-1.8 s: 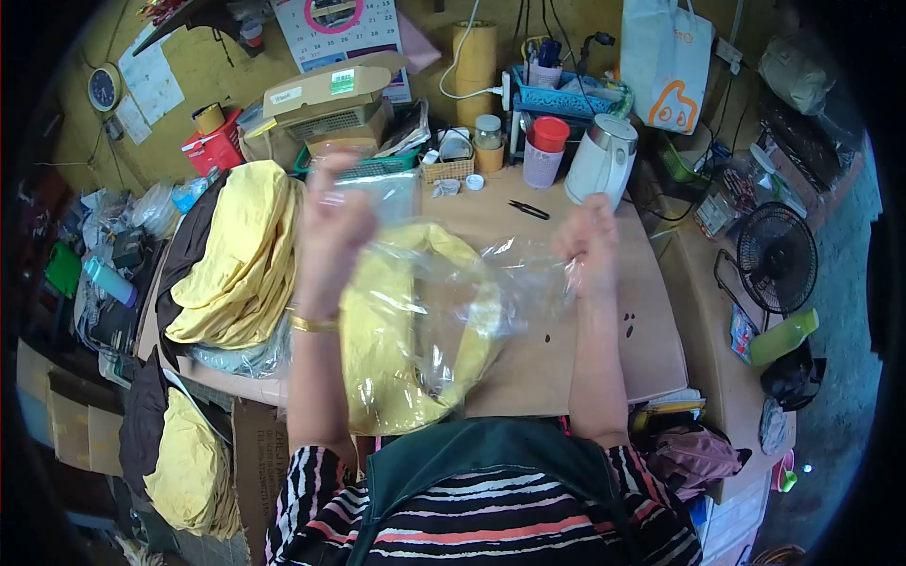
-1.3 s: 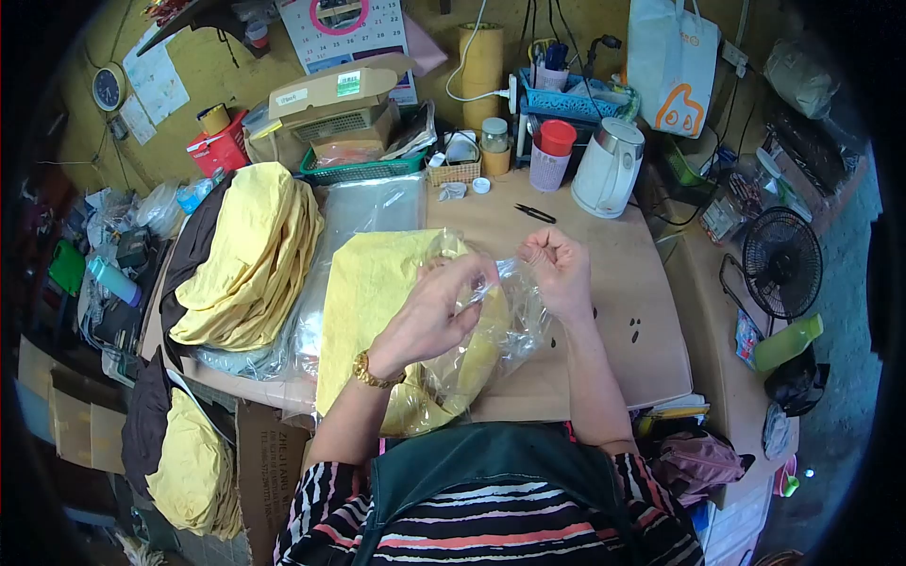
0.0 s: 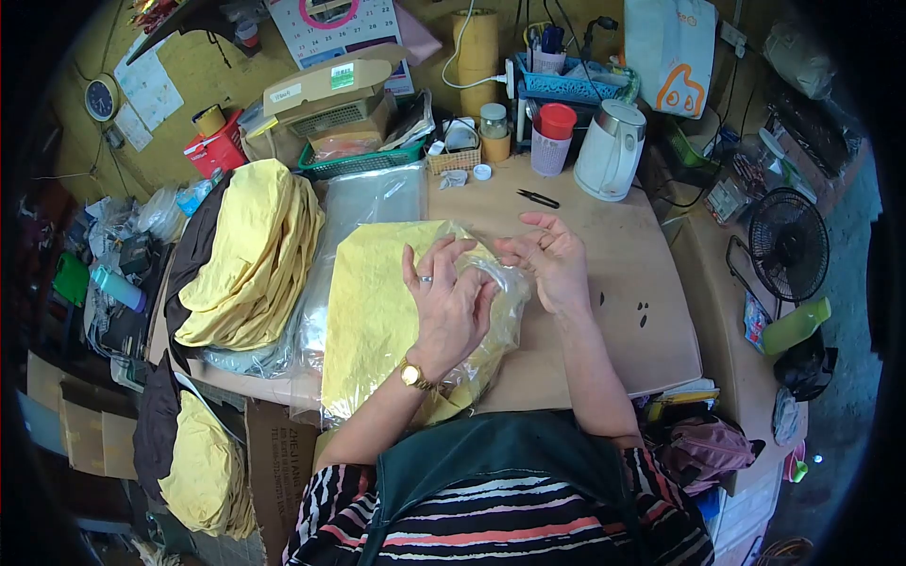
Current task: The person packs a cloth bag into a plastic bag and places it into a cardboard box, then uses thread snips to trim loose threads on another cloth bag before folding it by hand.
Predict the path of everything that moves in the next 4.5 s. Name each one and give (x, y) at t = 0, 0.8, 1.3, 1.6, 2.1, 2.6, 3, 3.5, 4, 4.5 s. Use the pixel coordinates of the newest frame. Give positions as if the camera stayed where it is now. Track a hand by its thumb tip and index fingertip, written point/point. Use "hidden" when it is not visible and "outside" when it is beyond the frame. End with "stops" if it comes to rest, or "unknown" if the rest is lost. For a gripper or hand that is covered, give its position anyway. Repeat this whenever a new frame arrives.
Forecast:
left hand: (489, 285)/(485, 280) (484, 284)/(487, 267) (481, 288)/(477, 271) (484, 298)/(473, 290) (501, 293)/(491, 289) (476, 302)/(462, 315) (522, 312)/(494, 271) (505, 315)/(501, 296) (491, 298)/(488, 297) (494, 310)/(491, 301)
right hand: (516, 234)/(523, 212) (513, 282)/(512, 280) (488, 255)/(508, 275) (519, 236)/(499, 291) (503, 259)/(498, 255) (500, 291)/(497, 271) (499, 275)/(495, 274) (510, 264)/(515, 275) (518, 308)/(517, 303) (505, 299)/(506, 296)

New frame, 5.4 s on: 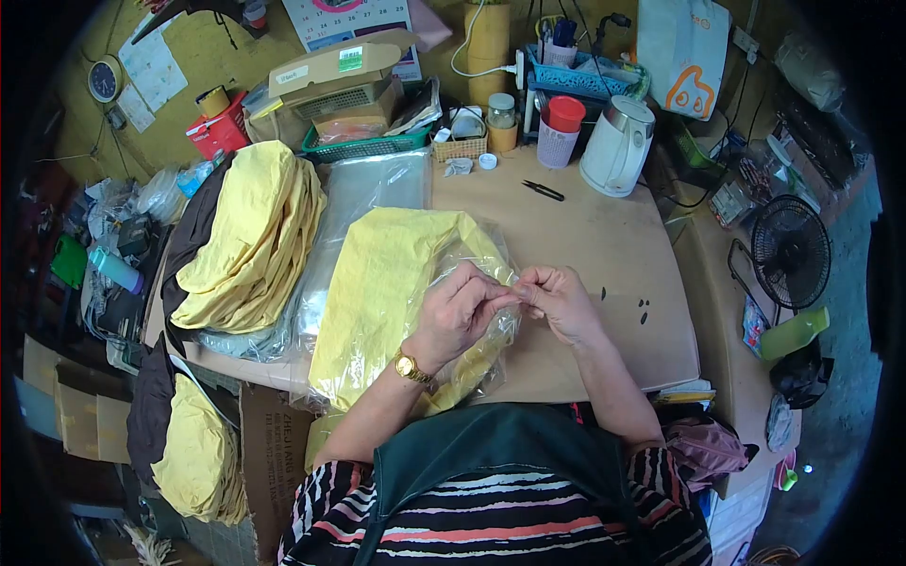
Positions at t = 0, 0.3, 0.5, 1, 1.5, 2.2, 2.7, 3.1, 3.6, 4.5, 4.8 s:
yellow cloth bag in clear plastic bag: (398, 306) (403, 304) (466, 284) (559, 294) (552, 290) (548, 292) (545, 290) (547, 295) (540, 290) (464, 268) (410, 309)
left hand: (508, 299)/(496, 293) (512, 277)/(504, 250) (531, 118)/(526, 94) (355, 283)/(362, 274) (404, 254)/(411, 249) (427, 303)/(432, 298) (413, 319)/(418, 309) (357, 291)/(348, 285) (431, 283)/(412, 254) (380, 115)/(393, 94) (276, 288)/(265, 258)
right hand: (516, 287)/(513, 294) (545, 252)/(537, 258) (548, 262)/(536, 250) (632, 294)/(639, 267) (525, 248)/(534, 221) (527, 247)/(535, 221) (527, 245)/(536, 220) (535, 224)/(537, 220) (531, 236)/(558, 206) (506, 314)/(533, 269) (482, 326)/(499, 304)

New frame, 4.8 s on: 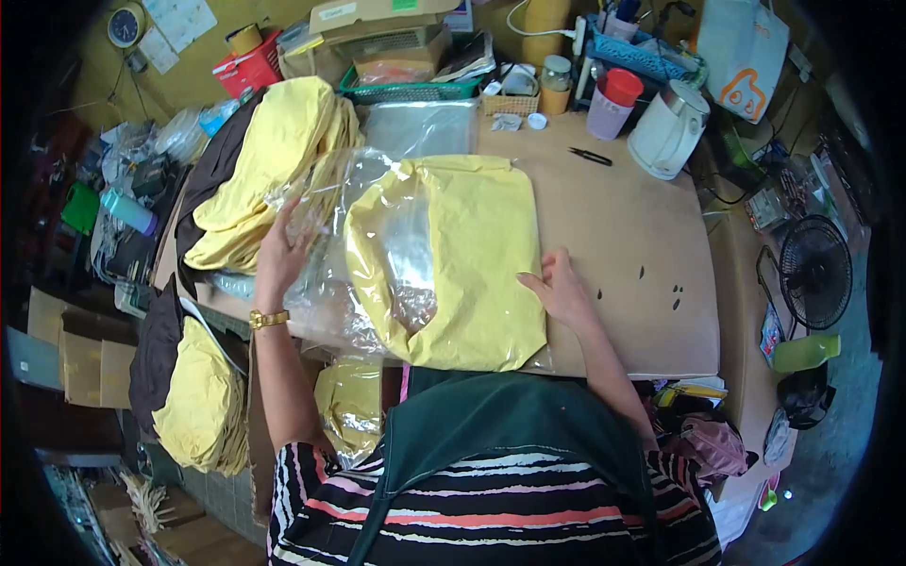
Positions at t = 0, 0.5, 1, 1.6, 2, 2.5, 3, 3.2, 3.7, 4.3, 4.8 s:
yellow cloth bag in clear plastic bag: (446, 262) (561, 233) (555, 230) (554, 242) (468, 238) (346, 391) (355, 409) (355, 397) stops
black thread snips: (590, 156) (590, 156) (590, 156) (590, 156) (590, 156) (590, 156) (590, 156) (590, 156) (590, 156) (604, 196) (551, 267)
yellow cloth bag with brown lining: (252, 156) (252, 156) (252, 156) (252, 156) (252, 156) (252, 156) (252, 156) (252, 156) (252, 156) (248, 166) (444, 230)
left hand: (306, 227)/(297, 195) (366, 276)/(357, 278) (364, 262)/(366, 256) (352, 180)/(331, 174) (293, 326)/(286, 305) (335, 463)/(333, 454) (334, 457)/(323, 468) (287, 396)/(271, 397) (267, 202)/(255, 186) (255, 174)/(253, 175) (298, 431)/(273, 396)
right hand: (521, 288)/(539, 267) (617, 253)/(628, 232) (620, 253)/(624, 230) (622, 255)/(623, 233) (549, 220)/(533, 208) (309, 362)/(305, 364) (338, 431)/(331, 422) (303, 404)/(292, 395) (596, 166)/(603, 154) (605, 189)/(596, 190) (541, 261)/(534, 255)

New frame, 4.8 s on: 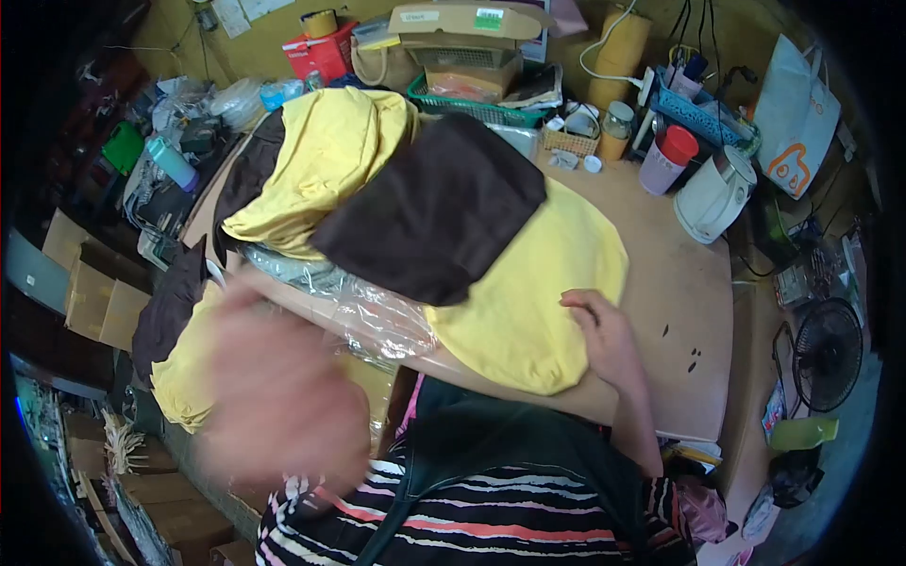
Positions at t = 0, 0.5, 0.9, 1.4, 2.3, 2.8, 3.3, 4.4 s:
black thread snips: (587, 311) (618, 344) (630, 345) (625, 278) (578, 243) (592, 263) (579, 236) (658, 284)
yellow cloth bag with brown lining: (488, 255) (553, 297) (562, 317) (558, 316) (574, 318) (574, 320) (575, 320) (600, 320)
left hand: (353, 431)/(332, 391) outside/(359, 537) (578, 350)/(593, 293) (487, 198)/(457, 190) (527, 216)/(535, 219) (535, 225)/(538, 216) (519, 206)/(531, 226) (491, 179)/(475, 177)
right hand: (580, 305)/(574, 297) (615, 352)/(597, 343) (622, 350)/(604, 336) (614, 284)/(621, 288) (541, 244)/(557, 240) (568, 250)/(587, 254) (584, 257)/(600, 228) (656, 290)/(667, 279)

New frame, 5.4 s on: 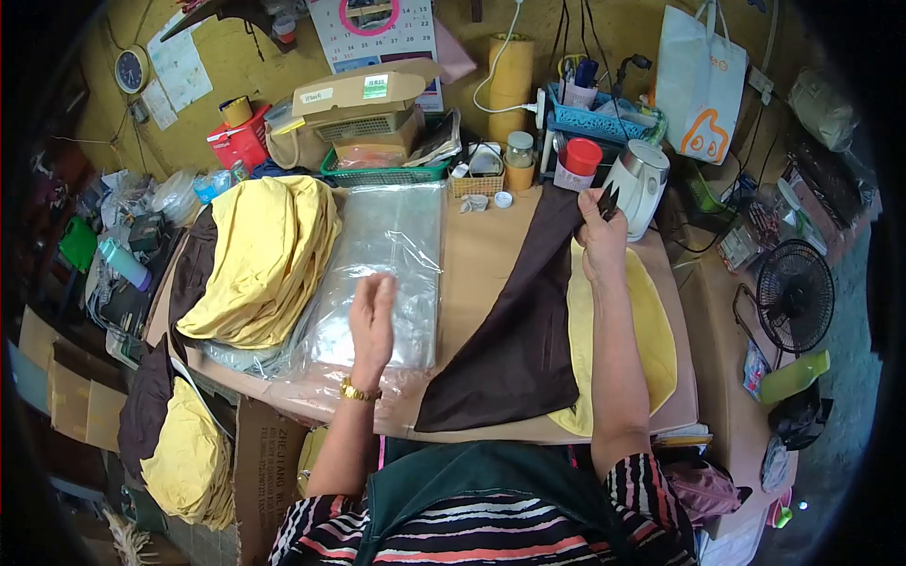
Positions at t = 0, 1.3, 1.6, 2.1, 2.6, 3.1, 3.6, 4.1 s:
black thread snips: (609, 202) (593, 224) (502, 270) (496, 280) (528, 255) (513, 264) (501, 257) (472, 281)
yellow cloth bag with brown lining: (562, 333) (547, 339) (542, 348) (542, 353) (539, 348) (539, 348) (535, 347) (530, 351)
left hand: (388, 282)/(391, 279) (469, 272)/(474, 284) (463, 267)/(474, 279) (465, 268)/(475, 278) (454, 266)/(466, 273) (473, 277)/(474, 273) (443, 270)/(456, 283) (441, 272)/(453, 278)
right hand: (582, 191)/(582, 196) (563, 213)/(567, 215) (515, 280)/(520, 257) (510, 294)/(519, 289) (497, 266)/(503, 272) (487, 268)/(498, 275) (479, 267)/(491, 266) (487, 294)/(495, 286)

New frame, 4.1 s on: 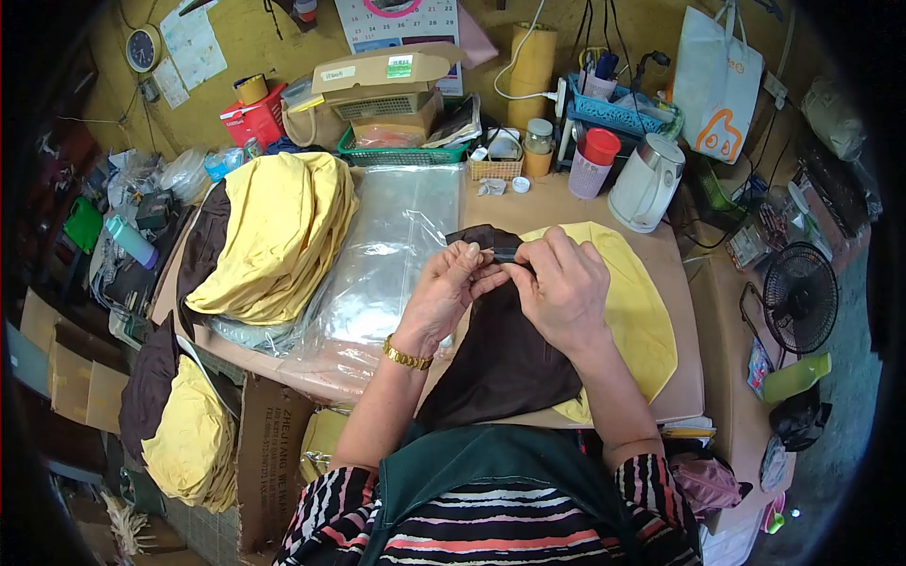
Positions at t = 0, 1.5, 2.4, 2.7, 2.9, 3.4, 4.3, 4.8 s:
black thread snips: (504, 255) (559, 217) (533, 279) (483, 302) (479, 302) (538, 288) (561, 288) (570, 267)
yellow cloth bag with brown lining: (556, 328) (554, 320) (553, 321) (550, 321) (549, 322) (561, 322) (581, 322) (576, 313)
left hand: (471, 246)/(482, 253) (480, 291)/(475, 286) (452, 299)/(457, 308) (452, 297)/(459, 307) (455, 299)/(462, 308) (403, 285)/(405, 288) (397, 267)/(403, 277) (516, 245)/(512, 239)
right hand: (518, 269)/(528, 260) (534, 209)/(544, 230) (522, 286)/(530, 270) (494, 310)/(501, 302) (490, 310)/(497, 304) (520, 292)/(537, 276) (547, 282)/(560, 280) (552, 261)/(557, 259)

